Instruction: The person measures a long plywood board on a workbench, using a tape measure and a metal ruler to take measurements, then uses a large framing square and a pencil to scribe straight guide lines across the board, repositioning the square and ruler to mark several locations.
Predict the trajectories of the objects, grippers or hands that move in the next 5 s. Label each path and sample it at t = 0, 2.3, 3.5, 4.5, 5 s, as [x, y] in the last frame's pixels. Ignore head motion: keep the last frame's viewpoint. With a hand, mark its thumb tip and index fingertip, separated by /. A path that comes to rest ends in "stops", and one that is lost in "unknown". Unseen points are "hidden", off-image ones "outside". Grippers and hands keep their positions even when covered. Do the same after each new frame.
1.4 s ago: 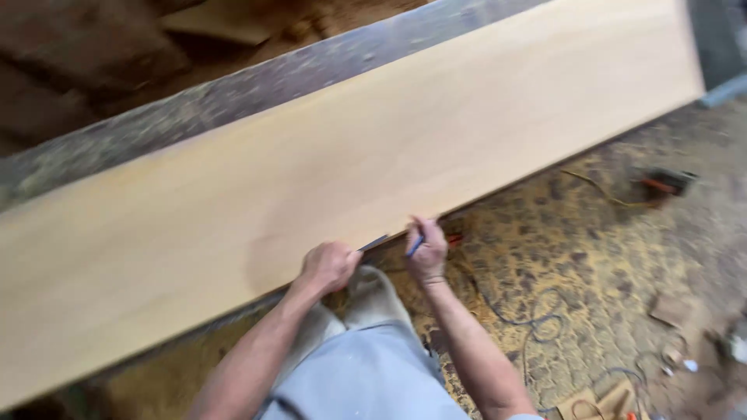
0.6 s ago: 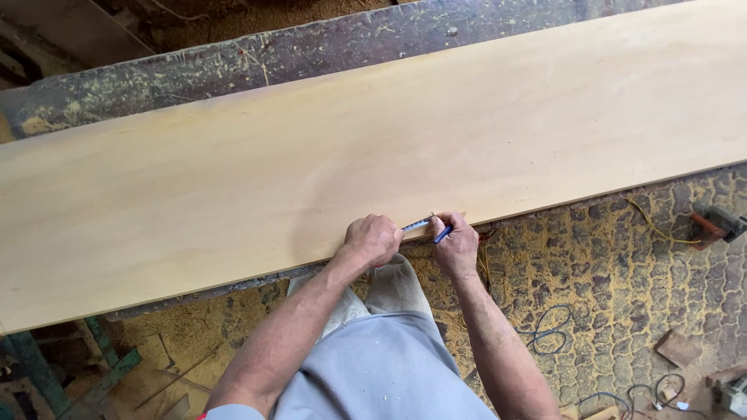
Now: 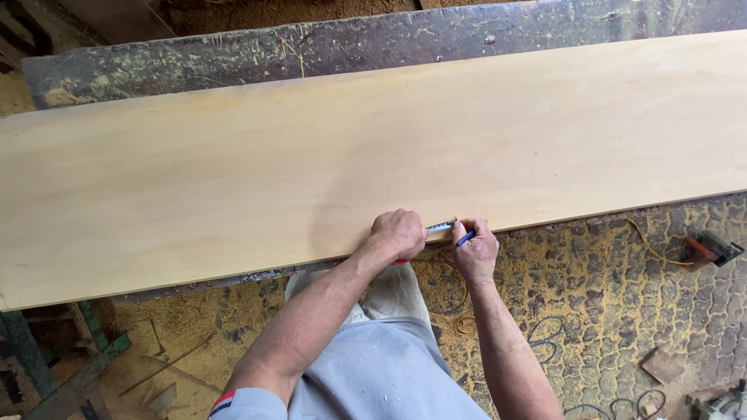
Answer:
red tape measure: [403, 251] [138, 321] [268, 248] [258, 250] [271, 241]
blue pencil: [469, 234] [475, 237] [491, 224] [492, 224] [471, 295]
left hand: [423, 232]/[410, 238] [167, 293]/[155, 308] [267, 222]/[272, 235] [259, 223]/[262, 236] [278, 205]/[278, 212]
right hand: [457, 222]/[460, 227] [464, 223]/[467, 225] [470, 215]/[473, 213] [472, 216]/[473, 215] [461, 280]/[460, 277]

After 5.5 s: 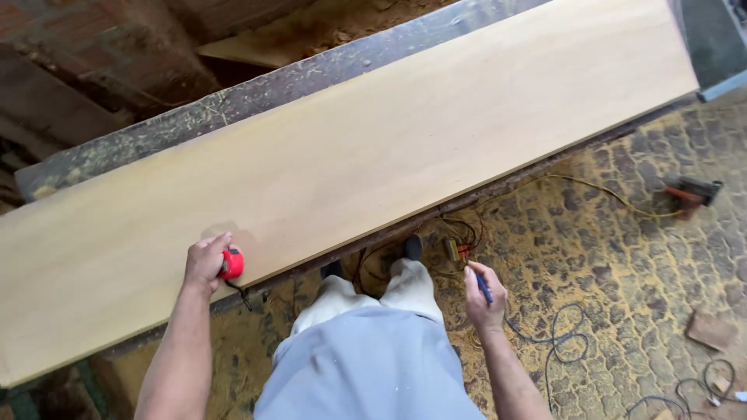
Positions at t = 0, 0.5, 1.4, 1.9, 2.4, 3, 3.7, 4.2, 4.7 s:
red tape measure: [231, 264] [264, 221] [328, 140] [331, 141] [331, 141] [327, 147] [398, 267] [336, 282] [315, 250]
blue pencil: [481, 283] [527, 272] [551, 346] [569, 286] [591, 234] [623, 156] [430, 258] [502, 189] [485, 178]
left hand: [229, 234]/[234, 240] [376, 286]/[359, 288] [329, 164]/[311, 154] [325, 209]/[310, 217] unknown
right hand: [467, 269]/[468, 263] [511, 266]/[508, 269] [533, 330]/[527, 341] [561, 275]/[556, 275] [704, 134]/[706, 135] [600, 153]/[603, 142] [413, 275]/[414, 264] [482, 207]/[480, 201] [469, 195]/[470, 183]

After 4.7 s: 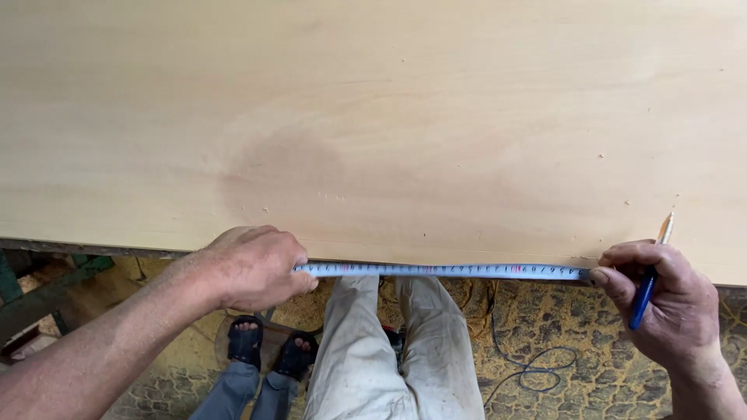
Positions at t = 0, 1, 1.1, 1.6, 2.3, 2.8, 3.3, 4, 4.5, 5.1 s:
red tape measure: [286, 270] [305, 244] stops
blue pencil: [651, 272] [484, 314] [498, 310] [511, 261] [506, 263] [495, 270] [493, 270] [493, 269] [487, 269] [480, 266]
left hand: [312, 290]/[284, 295] [324, 246]/[292, 259] [324, 247]/[293, 259] [317, 251]/[298, 261] [330, 240]/[287, 257] stops
right hand: [597, 277]/[612, 257] [459, 321]/[450, 289] [469, 311]/[453, 275] [488, 244]/[475, 235] [478, 246]/[468, 239] [455, 256]/[457, 249] [452, 254]/[453, 250] [453, 253]/[455, 249] [449, 253]/[455, 249] [447, 253]/[445, 246]

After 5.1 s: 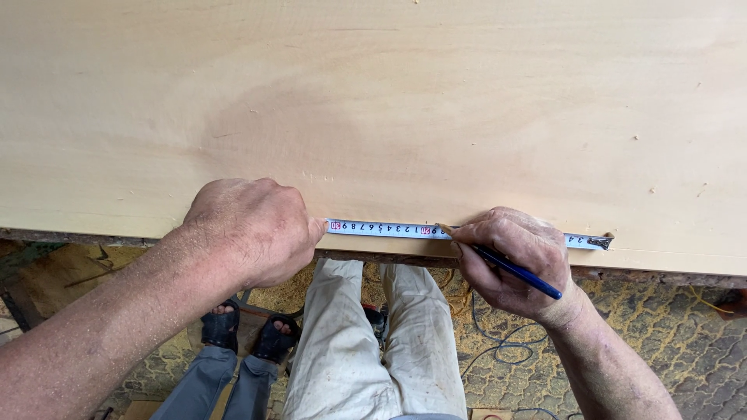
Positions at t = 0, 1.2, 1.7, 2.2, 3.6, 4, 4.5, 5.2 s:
red tape measure: [299, 228] [299, 226] [300, 224] [315, 273] outside outside outside outside
blue pencil: [500, 260] [483, 263] [483, 261] [633, 327] outside outside outside hidden
left hand: [321, 226]/[270, 250] [319, 224]/[276, 243] [322, 223]/[276, 244] [332, 282]/[299, 295] outside outside outside outside
right hand: [461, 244]/[460, 237] [441, 241]/[441, 234] [442, 238]/[443, 230] [594, 299]/[590, 289] outside outside outside outside

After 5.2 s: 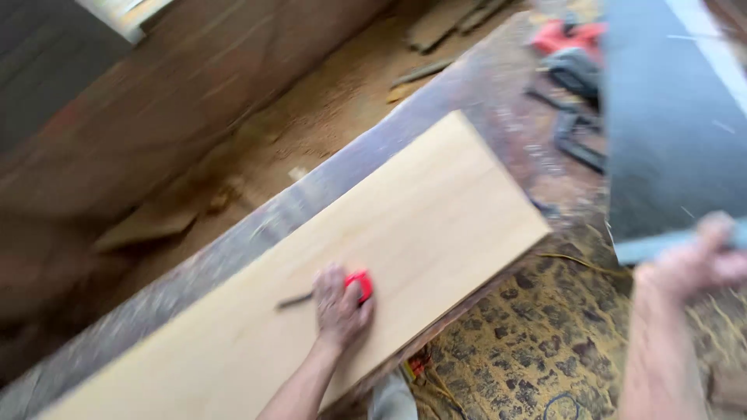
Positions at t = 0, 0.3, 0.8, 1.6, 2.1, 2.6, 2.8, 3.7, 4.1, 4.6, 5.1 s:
large black framing square: [675, 128] [530, 291] outside [154, 414] [155, 413] [155, 413] [148, 417] [143, 418] [148, 418] [149, 413] [143, 411]
left hand: [371, 298]/[357, 282] [364, 348]/[329, 306] outside outside outside outside outside outside outside outside outside
right hand: [682, 219]/[695, 222] [560, 344]/[560, 319] outside outside outside outside outside outside outside stops

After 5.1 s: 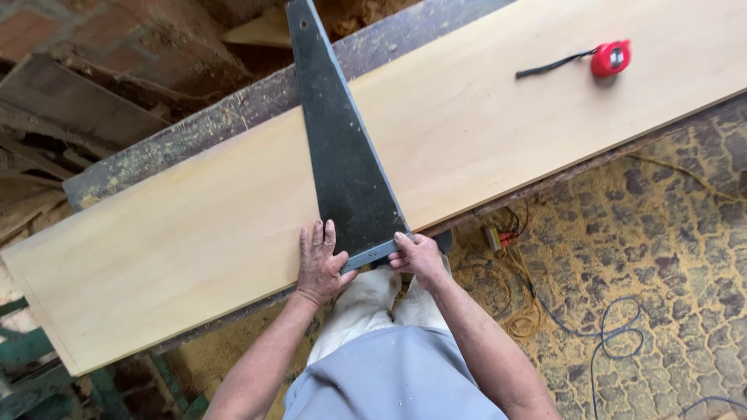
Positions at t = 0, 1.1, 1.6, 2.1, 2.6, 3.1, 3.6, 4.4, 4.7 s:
blue pencil: hidden outside outside outside [637, 169] [524, 246] [454, 230] [399, 149] [373, 108]
large black framing square: [342, 152] hidden hidden [348, 135] [348, 160] [347, 167] [346, 164] [344, 148] [344, 143]
right hand: [399, 234]/[396, 244] outside outside outside [667, 163]/[648, 163] [543, 247]/[542, 248] [462, 227]/[466, 224] [393, 147]/[391, 139] [364, 108]/[363, 100]

